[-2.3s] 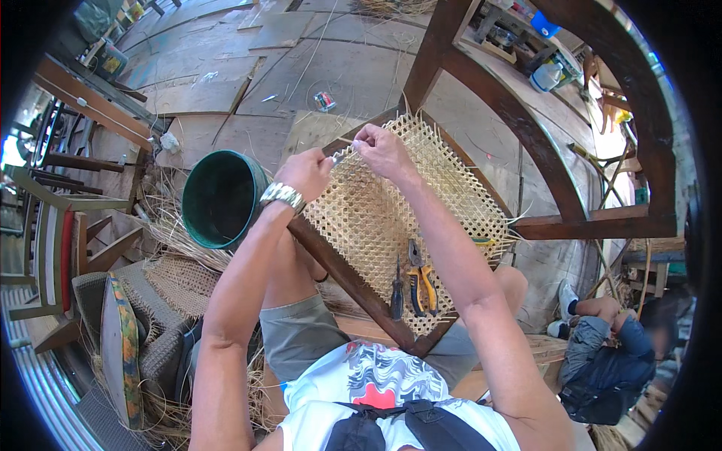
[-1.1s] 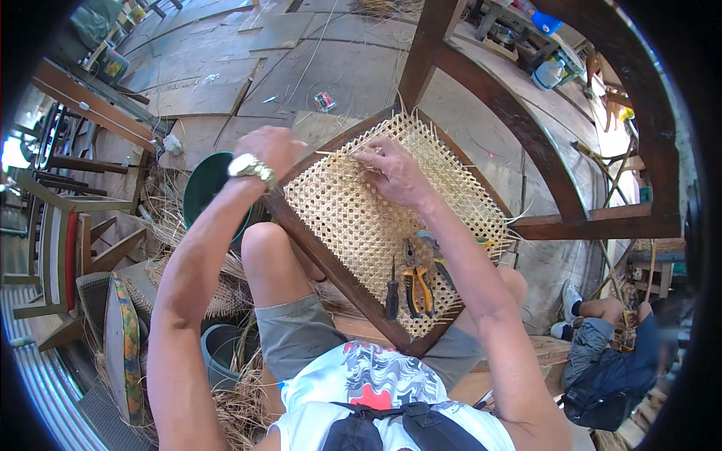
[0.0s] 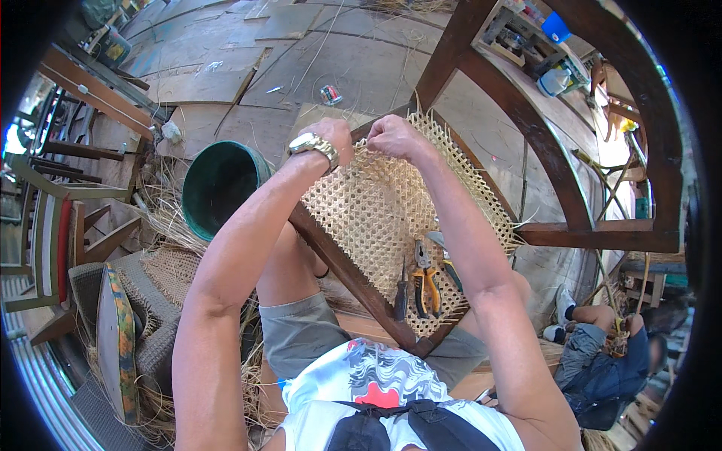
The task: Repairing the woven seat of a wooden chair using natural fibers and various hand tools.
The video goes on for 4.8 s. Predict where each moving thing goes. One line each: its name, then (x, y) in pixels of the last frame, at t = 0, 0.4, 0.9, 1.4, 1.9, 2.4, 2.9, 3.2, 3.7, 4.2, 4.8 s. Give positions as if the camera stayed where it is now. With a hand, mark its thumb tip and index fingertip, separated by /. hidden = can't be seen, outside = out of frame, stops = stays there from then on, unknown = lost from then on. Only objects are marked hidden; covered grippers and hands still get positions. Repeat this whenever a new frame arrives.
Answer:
small knife: hidden hidden hidden (331, 139) (344, 136) (343, 135) (337, 134) (351, 143) (349, 136) (321, 131) (326, 131)
short cane strip: (360, 144) (354, 147) (353, 148) hidden hidden hidden (414, 167) (397, 162) (371, 154) (353, 146) (357, 150)
left hand: (343, 146)/(337, 145) (348, 151)/(336, 150) (350, 146)/(333, 155) (350, 141)/(326, 155) (347, 147)/(334, 149) (346, 146)/(333, 146) (343, 145)/(328, 150) (349, 149)/(341, 150) (350, 144)/(344, 142) (332, 127)/(322, 137) (340, 139)/(327, 144)
right hand: (370, 145)/(373, 146) (368, 149)/(367, 147) (365, 149)/(366, 147) (377, 140)/(382, 130) (351, 147)/(359, 126) (388, 134)/(389, 114) (412, 172)/(413, 165) (382, 154)/(386, 154) (398, 153)/(403, 152) (405, 303)/(438, 273) (449, 290)/(475, 244)

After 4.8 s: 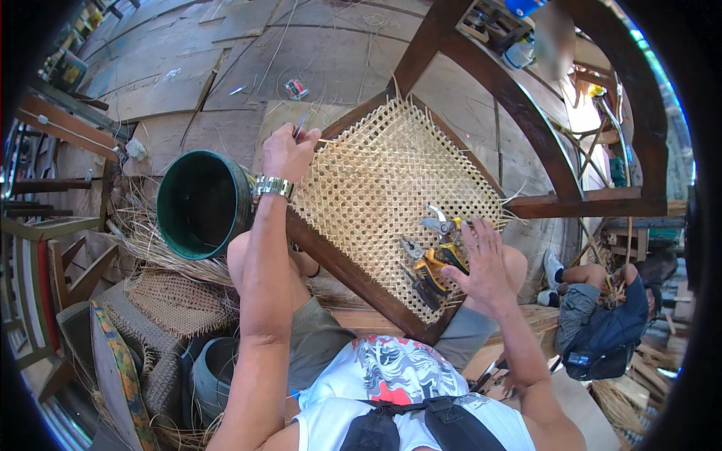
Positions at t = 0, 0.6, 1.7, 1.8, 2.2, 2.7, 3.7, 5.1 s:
green and yellow pruning shears: (451, 231) (460, 232) (390, 157) (396, 158) (400, 175) (391, 173) (391, 175) (389, 180)
right hand: (446, 272)/(467, 224) (472, 259)/(461, 221) (392, 161)/(394, 171) (405, 163)/(402, 173) (407, 183)/(405, 191) (393, 179)/(398, 193) (392, 181)/(396, 194) (389, 185)/(394, 196)

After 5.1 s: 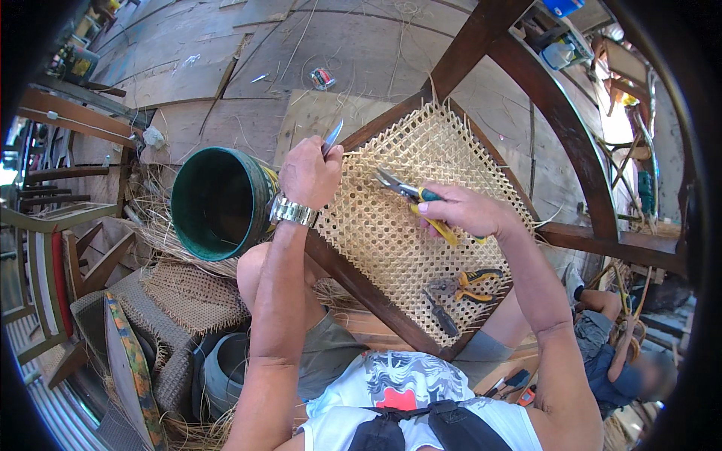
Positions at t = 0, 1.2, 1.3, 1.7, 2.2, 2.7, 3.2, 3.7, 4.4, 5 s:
small knife: (332, 139) (331, 137) (330, 140) (327, 138) (331, 140) (327, 137) (321, 138) (317, 150) (317, 151) (321, 144)
green and yellow pruning shears: (420, 200) (402, 222) (406, 227) stops
left hand: (337, 149)/(323, 156) (340, 147)/(327, 153) (339, 146)/(325, 151) (340, 149)/(325, 155) (345, 144)/(339, 144) (339, 143)/(330, 145) (336, 147)/(320, 151) (334, 157)/(319, 161) stops
right hand: (419, 207)/(424, 217) (404, 251)/(411, 200) (407, 237)/(415, 188) (377, 165)/(379, 143) (366, 162)/(367, 143) (361, 151)/(358, 146) (404, 157)/(401, 151) (441, 213)/(440, 193) (442, 220)/(441, 204) (421, 277)/(424, 210)

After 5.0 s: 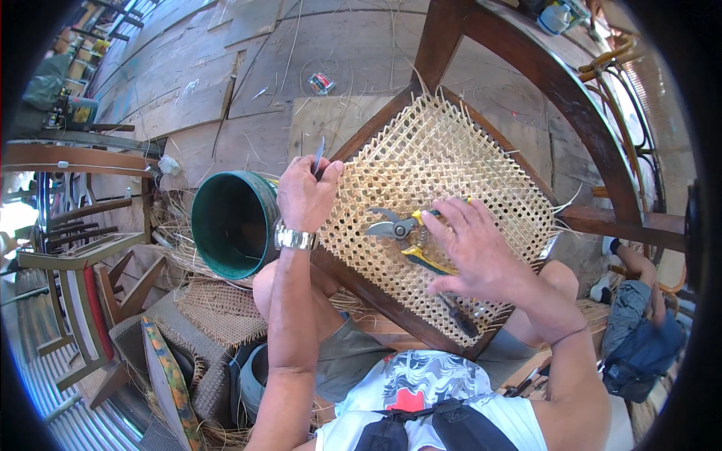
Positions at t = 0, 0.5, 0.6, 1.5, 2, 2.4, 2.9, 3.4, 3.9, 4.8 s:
small knife: (318, 158) (320, 146) (327, 137) (320, 146) (321, 147) (328, 146) (336, 145) (341, 142) (316, 146) (316, 145)
green and yellow pruning shears: (413, 232) (436, 240) (439, 233) (398, 196) (385, 176) (413, 207) (438, 226) stops
left hand: (337, 166)/(324, 172) (335, 154)/(327, 161) (336, 151)/(326, 157) (334, 154)/(330, 163) (337, 158)/(328, 160) (307, 150)/(298, 157) (341, 155)/(332, 154) (342, 154)/(333, 154) (327, 149)/(319, 156) (329, 151)/(319, 161)
right hand: (433, 281)/(428, 212) (458, 272)/(444, 224) (458, 264)/(445, 221) (407, 216)/(412, 218) (392, 190)/(392, 188) (425, 237)/(412, 196) (386, 195)/(384, 156) (358, 162)/(359, 156) (368, 159)/(361, 153) (361, 148)/(362, 142)

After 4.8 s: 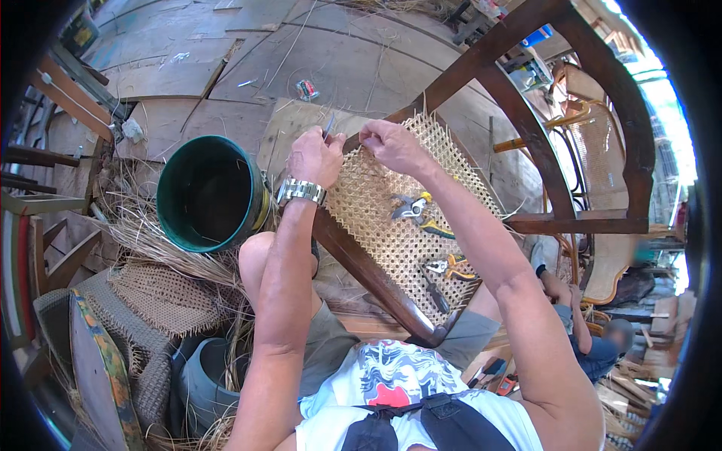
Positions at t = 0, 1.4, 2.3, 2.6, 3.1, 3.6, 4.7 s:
small knife: (328, 129) (384, 193) (320, 137) (323, 145) (328, 150) stops
black-handled awl: (435, 293) (424, 290) (391, 148) (370, 146) (379, 150) (390, 155) (392, 158)
left hand: (340, 136)/(324, 144) (375, 193)/(372, 188) (331, 136)/(312, 149) (332, 141)/(309, 154) (338, 140)/(316, 159) stops
right hand: (364, 142)/(365, 138) (406, 299)/(424, 274) (388, 139)/(389, 151) (368, 145)/(379, 161) stops

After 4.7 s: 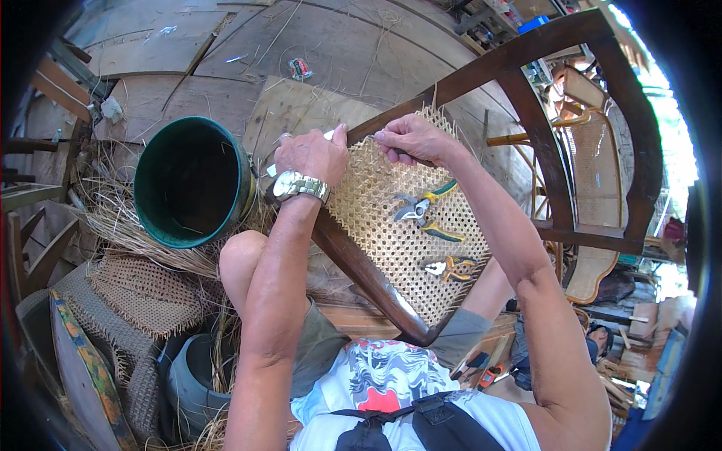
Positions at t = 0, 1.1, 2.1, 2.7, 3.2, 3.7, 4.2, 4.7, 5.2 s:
wooden chair with woven cane seat: (403, 214) (403, 216) (419, 214) (411, 212) (407, 215) (408, 209) stops
small knife: (328, 135) (329, 135) (346, 123) (309, 114) (314, 127) hidden hidden hidden (315, 127)
black-handled awl: (397, 151) hidden (383, 126) hidden hidden hidden hidden (432, 105) (389, 126)
left hand: (341, 128)/(315, 147) (342, 130)/(316, 150) (384, 136)/(371, 119) (357, 130)/(348, 123) (333, 129)/(307, 134) (339, 128)/(310, 135) (334, 130)/(307, 138) stops
right hand: (375, 135)/(386, 151) (377, 137)/(384, 136) (376, 64)/(377, 67) (376, 64)/(366, 64) (371, 123)/(379, 121) (384, 98)/(379, 114) (411, 79)/(393, 102) (486, 54)/(464, 89) (433, 76)/(420, 104)

